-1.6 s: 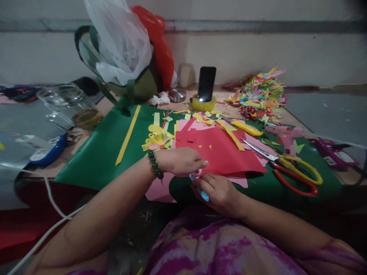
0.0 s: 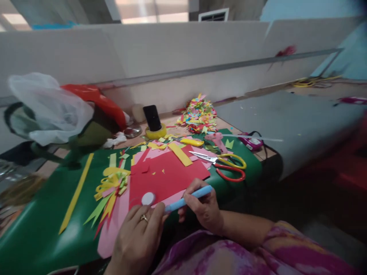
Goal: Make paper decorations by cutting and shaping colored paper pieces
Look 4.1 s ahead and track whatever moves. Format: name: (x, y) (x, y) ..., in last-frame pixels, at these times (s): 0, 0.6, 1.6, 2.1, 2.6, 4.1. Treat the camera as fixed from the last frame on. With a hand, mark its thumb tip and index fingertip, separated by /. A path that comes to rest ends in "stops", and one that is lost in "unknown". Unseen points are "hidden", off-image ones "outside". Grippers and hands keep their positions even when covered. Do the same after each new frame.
light blue pen: (188, 199) (239, 147) stops
white round bottle cap: (148, 199) (148, 199) (167, 169) hidden hidden (170, 149)
red paper sheet: (163, 176) (170, 176) (156, 183) (115, 174) (154, 171) (118, 175)
scissors with red and yellow handles: (218, 162) (218, 162) (218, 162) (218, 162) (218, 162) (202, 173)
short wide yellow paper strip: (180, 154) (180, 154) (180, 154) (154, 150) (94, 152) (94, 152)
left hand: (166, 214)/(170, 205) (130, 185)/(130, 189) (128, 188)/(132, 182) (26, 217)/(28, 215) (158, 194)/(153, 194) (136, 173)/(136, 180)
right hand: (182, 194)/(186, 198) (244, 152)/(237, 146) (166, 165)/(163, 156) (168, 143)/(170, 148) (175, 175)/(169, 172) (212, 185)/(195, 171)

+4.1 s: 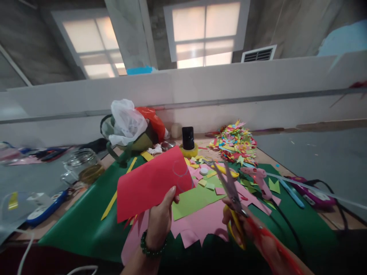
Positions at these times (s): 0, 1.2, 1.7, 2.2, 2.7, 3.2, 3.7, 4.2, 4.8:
red paper sheet: (155, 183) (158, 187) (155, 189) (158, 188) (158, 188) (158, 188) (158, 188) (162, 187) (167, 185)
scissors with red and yellow handles: (240, 212) hidden (227, 226) (223, 229) (218, 232) (220, 233) (223, 235) (225, 237) (227, 239)
left hand: (173, 188)/(170, 194) (174, 192)/(173, 189) (171, 190)/(166, 180) (181, 196)/(173, 182) (181, 196)/(174, 181) (180, 197)/(174, 182) (181, 199)/(172, 183) (180, 202)/(179, 195) (182, 205)/(181, 203)

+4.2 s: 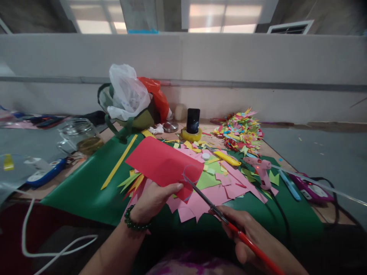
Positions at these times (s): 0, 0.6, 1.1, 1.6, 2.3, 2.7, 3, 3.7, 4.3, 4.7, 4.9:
red paper sheet: (165, 166) (169, 165) (174, 164) (178, 166) (181, 168) (185, 173) (187, 177) (188, 171) (190, 175) stops
left hand: (182, 182)/(181, 176) (184, 186)/(182, 183) (183, 191)/(183, 183) (180, 196)/(183, 189) (188, 193)/(184, 192) (183, 197)/(182, 194) (180, 200)/(182, 195) (191, 184)/(184, 184) (184, 193)/(180, 192) (184, 195)/(179, 199) (184, 196)/(180, 198)
right hand: (242, 257)/(212, 223) (236, 258)/(215, 224) (229, 253)/(213, 223) unknown

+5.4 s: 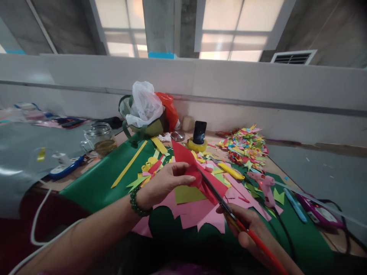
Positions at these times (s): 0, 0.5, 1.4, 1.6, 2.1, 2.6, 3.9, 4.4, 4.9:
red paper sheet: (199, 172) (199, 173) (198, 175) (199, 177) (199, 180) (199, 183) (183, 200) stops
scissors with red and yellow handles: (232, 215) (231, 216) (230, 219) (230, 219) (233, 219) (232, 220) hidden (221, 165) (221, 165)
small red paper circle: (194, 177) (187, 178) (183, 184) (183, 185) (183, 186) (180, 188) (181, 159) (206, 169) (201, 160)
left hand: (199, 180)/(197, 176) (191, 185)/(190, 183) (187, 191)/(179, 192) (187, 193)/(180, 192) (183, 193)/(173, 192) (181, 196)/(176, 196) (185, 165)/(185, 161) (209, 174)/(208, 172) (205, 160)/(203, 162)
right hand: (244, 242)/(216, 219) (248, 243)/(215, 219) (246, 260)/(219, 228) (248, 261)/(219, 227) (253, 271)/(220, 218) (243, 266)/(225, 227) unknown

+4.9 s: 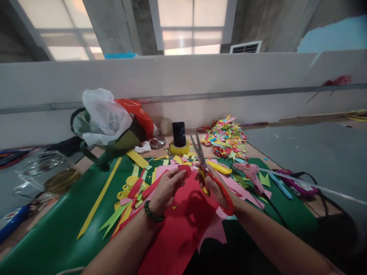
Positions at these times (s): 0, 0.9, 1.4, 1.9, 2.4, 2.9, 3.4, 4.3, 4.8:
scissors with red and yellow handles: (206, 172) (201, 185) (206, 175) (206, 175) (204, 176) (197, 187) (198, 187) (200, 185) (201, 190)
small red paper circle: (184, 172) (174, 171) (191, 190) (191, 188) (174, 171) (172, 170) (171, 172) (167, 173) (169, 175)
left hand: (189, 171)/(188, 172) (178, 169)/(177, 172) (190, 197)/(192, 199) (195, 191)/(193, 193) (181, 169)/(178, 172) (179, 168)/(176, 170) (178, 170)/(177, 170) (175, 170)/(173, 176) (174, 176)/(172, 180)
right hand: (202, 175)/(195, 168) (196, 194)/(192, 190) (194, 185)/(195, 173) (194, 184)/(194, 172) (202, 181)/(191, 173) (192, 193)/(189, 194) (192, 194)/(188, 192) (194, 195)/(193, 193) (192, 201)/(195, 199)

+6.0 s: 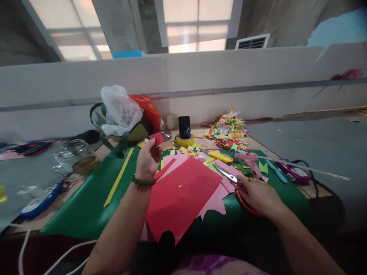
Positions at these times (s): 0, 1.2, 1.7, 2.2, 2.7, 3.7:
small red paper circle: (157, 139) (174, 204) (190, 168) (189, 167) stops
left hand: (156, 138)/(156, 140) (173, 208)/(166, 200) (193, 169)/(192, 171) (193, 167)/(194, 169) (192, 166)/(191, 169) (190, 163)/(186, 168)
right hand: (241, 188)/(238, 181) (185, 210)/(173, 208) (190, 167)/(190, 170) (190, 163)/(193, 162) stops

